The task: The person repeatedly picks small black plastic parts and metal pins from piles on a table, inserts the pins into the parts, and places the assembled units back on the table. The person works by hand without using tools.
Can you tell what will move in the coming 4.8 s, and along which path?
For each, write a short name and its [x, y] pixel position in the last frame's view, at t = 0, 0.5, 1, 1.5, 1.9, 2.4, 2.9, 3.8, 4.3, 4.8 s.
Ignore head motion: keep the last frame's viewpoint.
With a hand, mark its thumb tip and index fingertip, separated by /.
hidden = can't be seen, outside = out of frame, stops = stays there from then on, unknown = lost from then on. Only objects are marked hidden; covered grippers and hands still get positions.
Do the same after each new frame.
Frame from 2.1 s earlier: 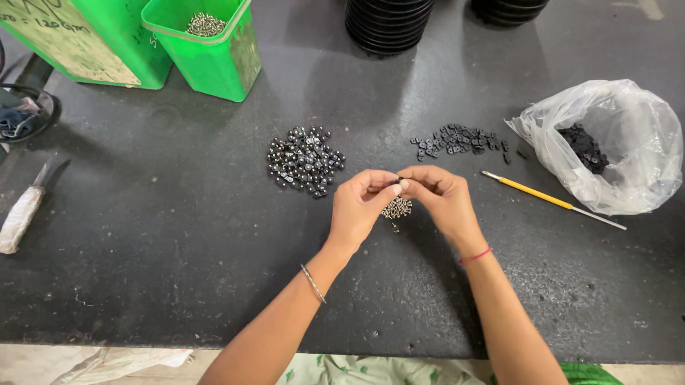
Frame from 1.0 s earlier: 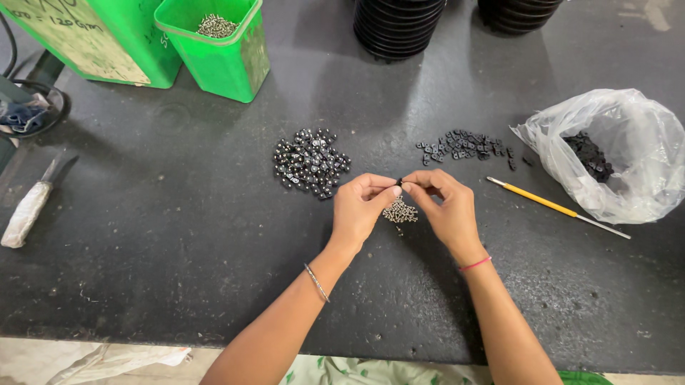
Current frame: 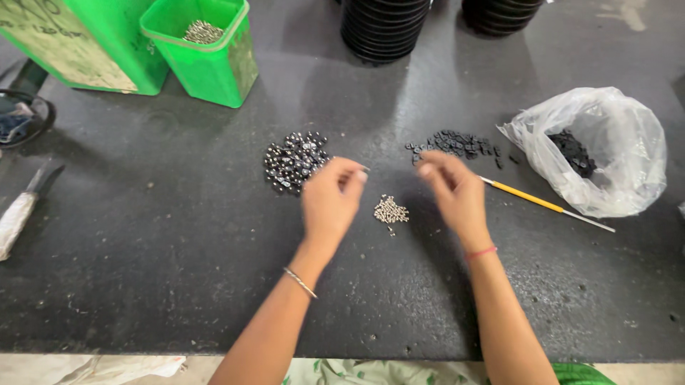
small black plastic part: hidden [426, 163] [379, 184] [377, 187] [377, 183] [386, 185] [389, 187] [374, 171] [374, 177] [367, 178]
small metal pin: hidden hidden hidden hidden hidden hidden hidden hidden [384, 195] [414, 174]
left hand: [360, 177]/[356, 171] [361, 181]/[358, 170] [374, 179]/[376, 178] [372, 182]/[375, 187] [374, 183]/[375, 173] [382, 188]/[381, 182] [384, 191]/[385, 186] [375, 180]/[377, 172] [380, 183]/[379, 177] [373, 183]/[373, 179]
right hand: [427, 171]/[425, 160] [428, 165]/[431, 157] [394, 191]/[394, 178] [395, 201]/[393, 194] [396, 190]/[400, 183] [393, 191]/[397, 184] [394, 191]/[395, 184] [391, 198]/[384, 188] [391, 193]/[391, 187] [416, 175]/[416, 171]

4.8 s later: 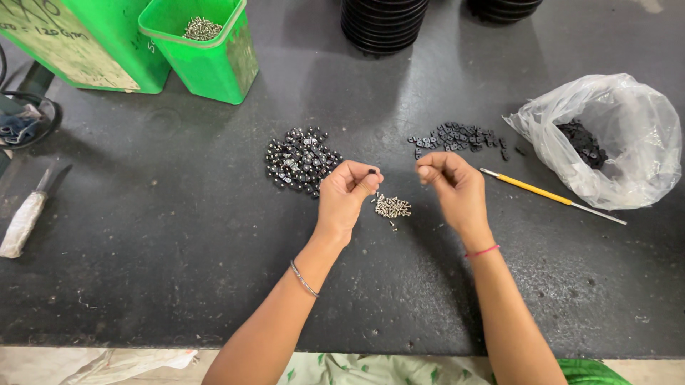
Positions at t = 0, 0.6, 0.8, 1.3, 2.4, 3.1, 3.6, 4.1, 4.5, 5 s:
small black plastic part: [371, 172] [393, 176] [395, 177] [397, 182] [392, 184] [328, 156] hidden hidden hidden hidden
small black plastic part: hidden hidden hidden hidden hidden [435, 146] [401, 164] [363, 167] stops
small metal pin: [418, 168] [398, 179] [399, 180] hidden hidden hidden hidden hidden hidden hidden
left hand: [378, 177]/[377, 173] [392, 184]/[388, 179] [395, 186]/[390, 182] [397, 188]/[390, 183] [385, 181]/[382, 183] [338, 157]/[329, 149] [380, 179]/[378, 163] [357, 165]/[363, 162] [361, 168]/[365, 160] [364, 170]/[366, 162]
right hand: [421, 168]/[421, 164] [403, 179]/[405, 174] [403, 182]/[406, 176] [404, 182]/[405, 174] [397, 184]/[400, 184] [439, 150]/[436, 142] [410, 169]/[412, 163] [373, 215]/[374, 200] [377, 212]/[374, 200] [379, 206]/[379, 200]

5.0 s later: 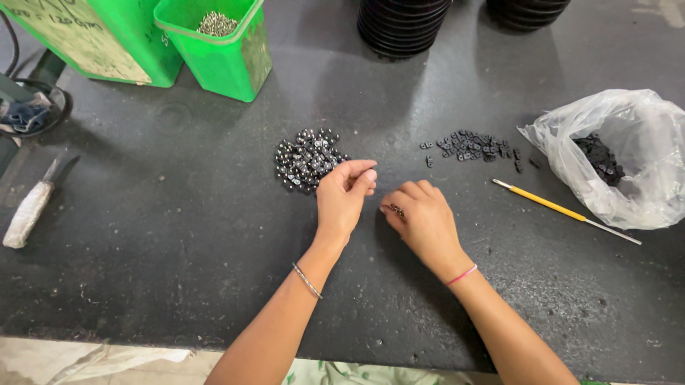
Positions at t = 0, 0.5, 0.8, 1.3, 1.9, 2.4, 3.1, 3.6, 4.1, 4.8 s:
small black plastic part: [372, 169] [395, 181] [397, 183] [394, 176] [388, 175] [394, 180] [400, 183] [405, 191] [329, 157] hidden
small metal pin: [382, 207] [397, 184] [399, 185] hidden hidden hidden hidden hidden hidden hidden
left hand: [373, 173]/[375, 165] [390, 185]/[389, 178] [391, 187]/[392, 182] [392, 184]/[392, 174] [386, 183]/[389, 172] [393, 188]/[390, 182] [398, 191]/[396, 186] [401, 196]/[399, 190] [332, 162]/[329, 150] [387, 191]/[385, 173]
right hand: [387, 211]/[387, 204] [402, 188]/[407, 182] [404, 187]/[406, 179] [413, 191]/[411, 181] [416, 184]/[414, 182] [410, 186]/[409, 177] [409, 187]/[408, 180] [411, 190]/[410, 183] [454, 163]/[450, 151] [414, 180]/[415, 172]

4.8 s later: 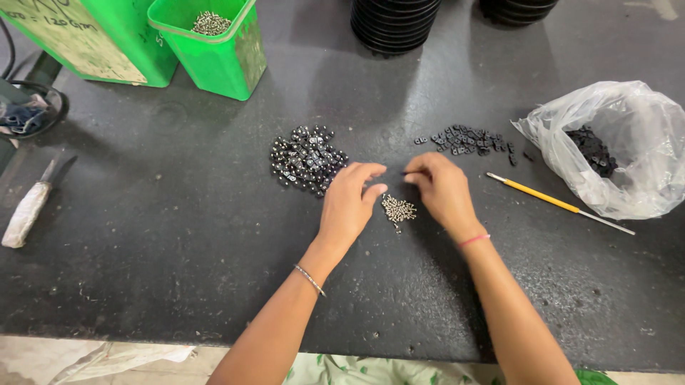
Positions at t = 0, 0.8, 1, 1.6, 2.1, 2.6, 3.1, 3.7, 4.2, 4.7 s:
small black plastic part: [405, 173] [381, 170] [381, 170] [388, 173] [393, 177] [398, 177] [376, 165] [391, 176] [397, 179] [347, 159]
small metal pin: hidden hidden [381, 196] [395, 175] [396, 180] [401, 178] hidden hidden hidden hidden
small metal pin: hidden hidden hidden hidden hidden hidden [388, 195] [395, 177] [399, 181] hidden
left hand: [382, 187]/[381, 170] [376, 173]/[372, 168] [375, 173]/[372, 168] [383, 179]/[382, 174] [390, 183]/[389, 178] [395, 184]/[394, 177] [377, 173]/[380, 162] [388, 183]/[384, 178] [394, 187]/[392, 180] [346, 166]/[343, 158]
right hand: [410, 177]/[411, 169] [384, 196]/[390, 191] [386, 196]/[392, 192] [400, 179]/[401, 174] [400, 181]/[402, 176] [404, 178]/[403, 173] [394, 196]/[388, 190] [400, 179]/[402, 173] [404, 182]/[401, 172] [406, 177]/[404, 157]

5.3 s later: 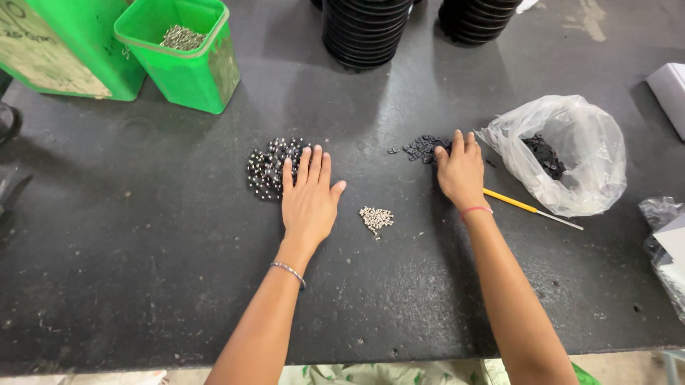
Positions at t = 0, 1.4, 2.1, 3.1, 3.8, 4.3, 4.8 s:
small black plastic part: hidden [369, 192] [361, 195] [361, 196] [370, 197] [370, 197] [348, 182]
pile of flat black plastic parts: [433, 149] [396, 157] stops
left hand: [344, 184]/[325, 155] [358, 192]/[356, 182] [352, 191]/[360, 192] [355, 197]/[359, 189] [366, 201]/[366, 197] [366, 199]/[368, 196] [346, 182]/[349, 177]
right hand: [433, 141]/[456, 118] [374, 192]/[374, 184] [388, 217]/[382, 209] [383, 215]/[381, 208] [379, 201]/[381, 195] [379, 199]/[378, 192] [382, 208]/[378, 198]

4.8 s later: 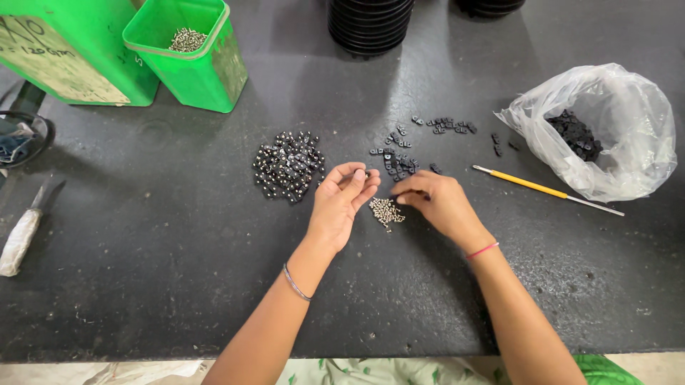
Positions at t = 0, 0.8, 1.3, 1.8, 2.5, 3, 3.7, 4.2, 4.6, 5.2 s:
small black plastic part: [364, 173] [354, 169] [372, 179] [386, 182] [392, 188] [332, 158] hidden hidden hidden hidden
small black plastic part: hidden hidden hidden hidden hidden hidden [401, 178] [382, 184] [380, 179] [385, 182]
left hand: [361, 174]/[365, 169] [359, 173]/[361, 170] [373, 184]/[376, 172] [385, 189]/[380, 187] [388, 190]/[383, 188] [329, 160]/[324, 157] [366, 181]/[360, 171] [379, 185]/[374, 180] [376, 183]/[374, 178] [380, 187]/[381, 183]
right hand: [399, 199]/[396, 189] [398, 190]/[399, 185] [397, 181]/[397, 179] [395, 184]/[395, 182] [400, 187]/[396, 184] [434, 160]/[437, 146] [405, 184]/[404, 175] [398, 196]/[394, 187] [403, 188]/[397, 183] [399, 186]/[394, 177]

